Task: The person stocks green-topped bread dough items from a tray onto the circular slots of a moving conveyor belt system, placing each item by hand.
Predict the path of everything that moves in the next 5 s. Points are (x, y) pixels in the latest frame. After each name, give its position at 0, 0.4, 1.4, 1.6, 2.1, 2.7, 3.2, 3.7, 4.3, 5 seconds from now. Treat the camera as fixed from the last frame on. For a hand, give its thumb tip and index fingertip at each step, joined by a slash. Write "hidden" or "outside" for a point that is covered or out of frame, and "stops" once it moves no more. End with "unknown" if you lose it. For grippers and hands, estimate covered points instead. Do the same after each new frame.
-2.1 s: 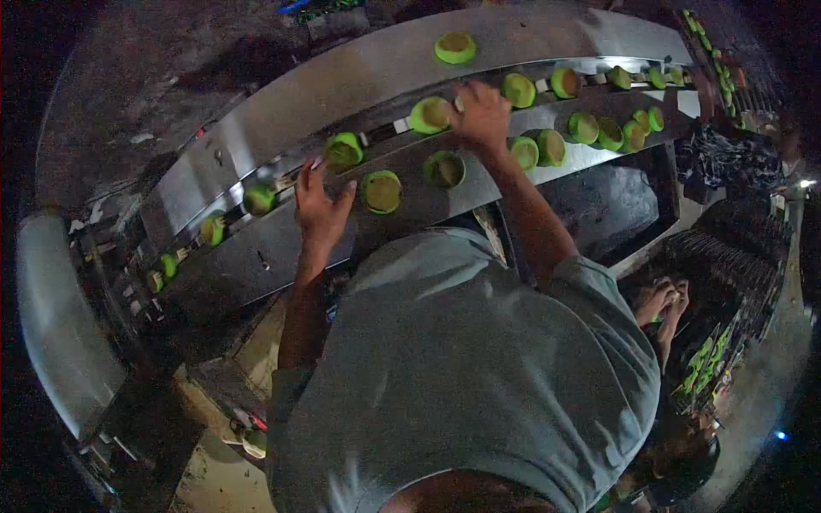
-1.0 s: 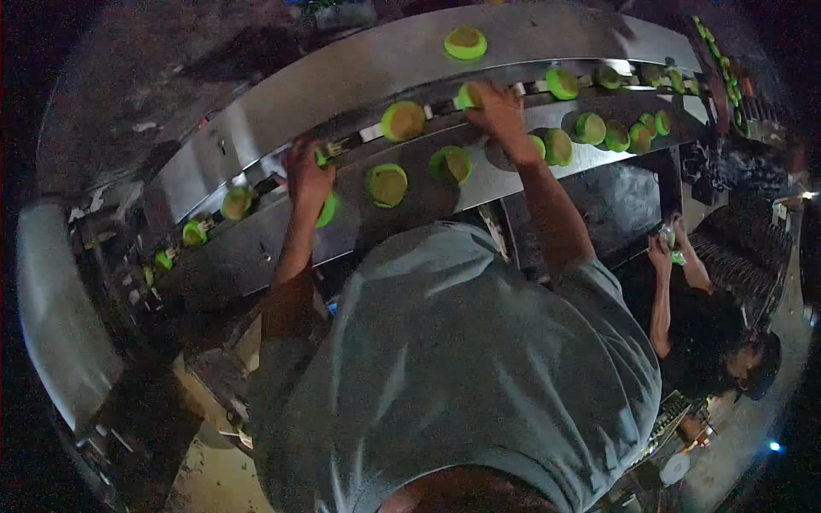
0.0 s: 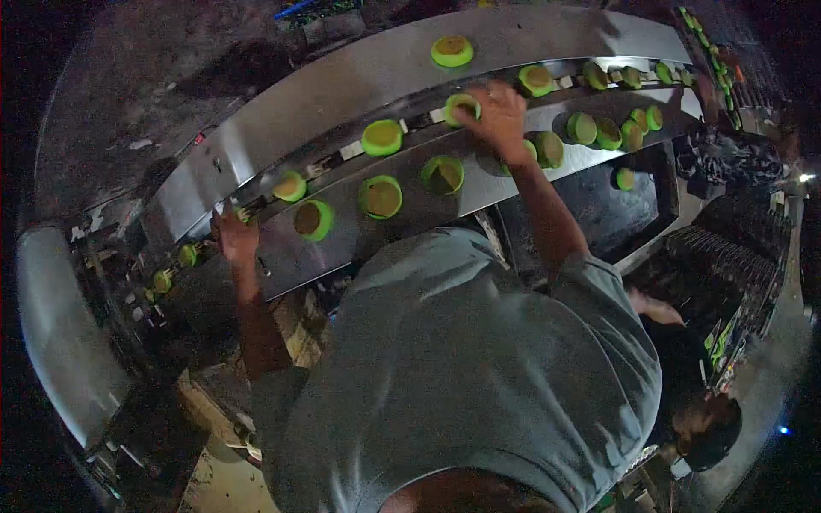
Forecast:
green-rimmed round dough piece: (237, 218) (192, 250) hidden hidden hidden hidden hidden hidden hidden hidden
left hand: (255, 216)/(235, 200) (289, 198)/(260, 179) (358, 170)/(342, 145) (340, 171)/(323, 147) (276, 200)/(242, 191) (286, 200)/(252, 188) (301, 194)/(270, 180) (307, 197)/(279, 181) (309, 201)/(280, 183) (321, 200)/(296, 177)
right hand: (469, 114)/(473, 89) (471, 107)/(490, 86) (481, 93)/(498, 71) (498, 95)/(517, 71) (492, 107)/(495, 78) (480, 114)/(480, 85) (475, 107)/(496, 79) (481, 110)/(486, 78) (501, 90)/(516, 69) (486, 103)/(504, 80)

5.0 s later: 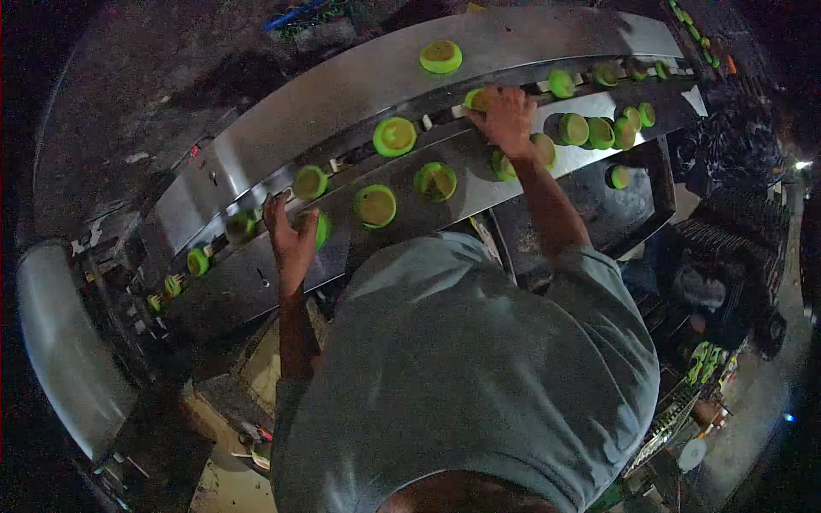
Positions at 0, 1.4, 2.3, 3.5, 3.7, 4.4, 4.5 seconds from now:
left hand: (315, 213)/(289, 191) (324, 213)/(297, 192) (426, 95)/(411, 64) (374, 175)/(355, 150) (400, 171)/(385, 142) (377, 161)/(360, 130) (370, 167)/(351, 138)
right hand: (475, 109)/(493, 85) (483, 109)/(493, 84) (489, 99)/(509, 75) (509, 94)/(527, 76) (478, 100)/(486, 79) (451, 123)/(461, 93) (455, 114)/(466, 84)

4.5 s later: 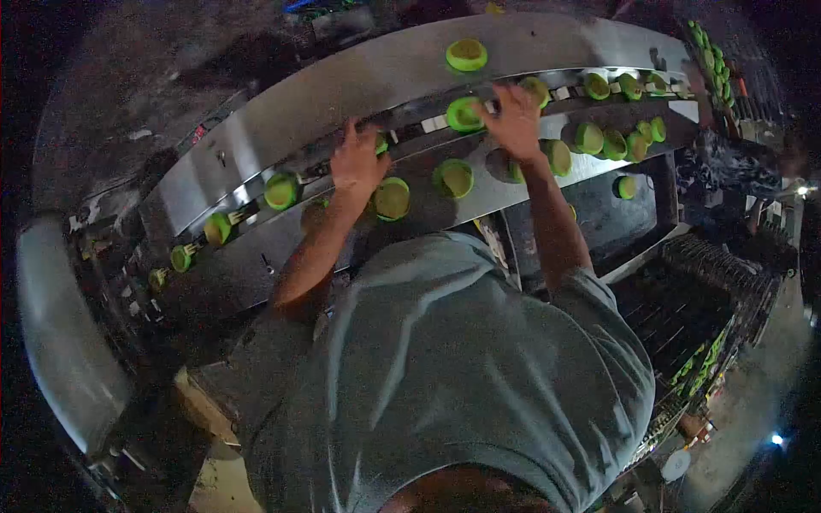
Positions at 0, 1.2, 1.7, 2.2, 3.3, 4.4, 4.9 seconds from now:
left hand: (388, 159)/(371, 129) (331, 180)/(306, 157) (349, 176)/(324, 148) (370, 170)/(347, 139) (385, 172)/(368, 142) (418, 155)/(403, 123) (359, 166)/(335, 137)
right hand: (477, 114)/(490, 85) (478, 123)/(480, 97) (489, 124)/(485, 98) (488, 112)/(502, 87) (512, 110)/(522, 87) (508, 112)/(520, 90) (462, 123)/(464, 94)

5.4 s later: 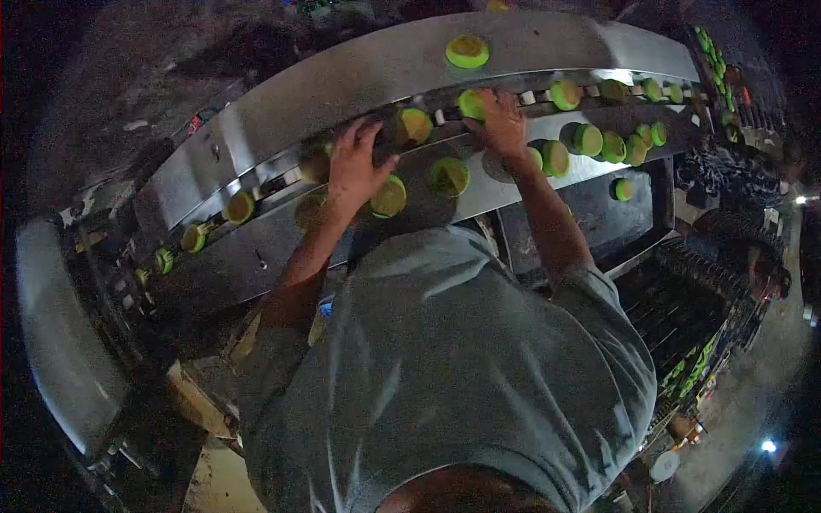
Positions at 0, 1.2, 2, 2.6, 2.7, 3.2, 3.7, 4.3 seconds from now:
left hand: (393, 158)/(374, 122) (423, 130)/(411, 96) (318, 165)/(298, 158) (381, 209)/(367, 171) (384, 215)/(375, 177) (248, 209)/(223, 202) (285, 202)/(259, 187) (373, 215)/(360, 180)
right hand: (470, 121)/(477, 96) (482, 108)/(492, 87) (461, 118)/(469, 91) (426, 141)/(423, 109) (431, 128)/(441, 100) (464, 123)/(465, 96) (462, 119)/(469, 92) (445, 197)/(431, 164)

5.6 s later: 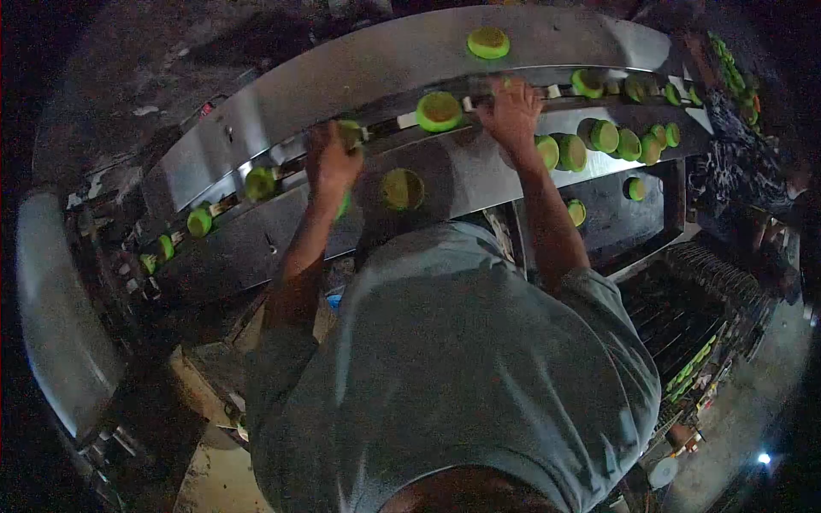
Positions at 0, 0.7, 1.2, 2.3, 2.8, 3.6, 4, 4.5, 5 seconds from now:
left hand: (357, 149)/(334, 126) (343, 162)/(316, 134) (372, 156)/(348, 123) (384, 159)/(362, 125) (392, 166)/(372, 133) (421, 137)/(411, 107) (400, 139)/(380, 109) (320, 161)/(287, 138) (309, 168)/(279, 152)
right hand: (478, 108)/(487, 78) (484, 110)/(499, 85) (512, 101)/(522, 76) (519, 100)/(528, 74) (510, 99)/(522, 76) (486, 111)/(502, 87) (486, 114)/(484, 88) (468, 105)/(484, 85) (445, 115)/(467, 93)

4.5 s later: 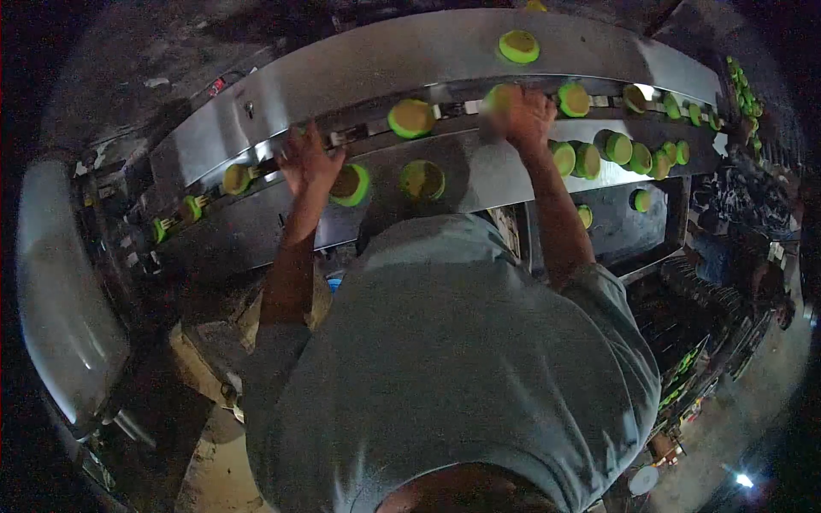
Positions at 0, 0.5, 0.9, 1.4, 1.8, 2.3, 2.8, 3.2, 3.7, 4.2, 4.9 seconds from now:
left hand: (343, 145)/(312, 119) (330, 152)/(300, 133) (295, 162)/(258, 144) (339, 149)/(306, 127) (422, 131)/(402, 98) (342, 156)/(325, 125) (327, 167)/(303, 144) (340, 164)/(319, 139) (347, 170)/(326, 145) stops
right hand: (495, 105)/(512, 87) (472, 112)/(494, 94) (495, 106)/(513, 83) (500, 109)/(514, 86) (494, 105)/(511, 92) (496, 116)/(504, 88) (494, 117)/(502, 91) (509, 116)/(514, 88) (522, 106)/(541, 82) (521, 104)/(545, 84) (536, 107)/(547, 86)

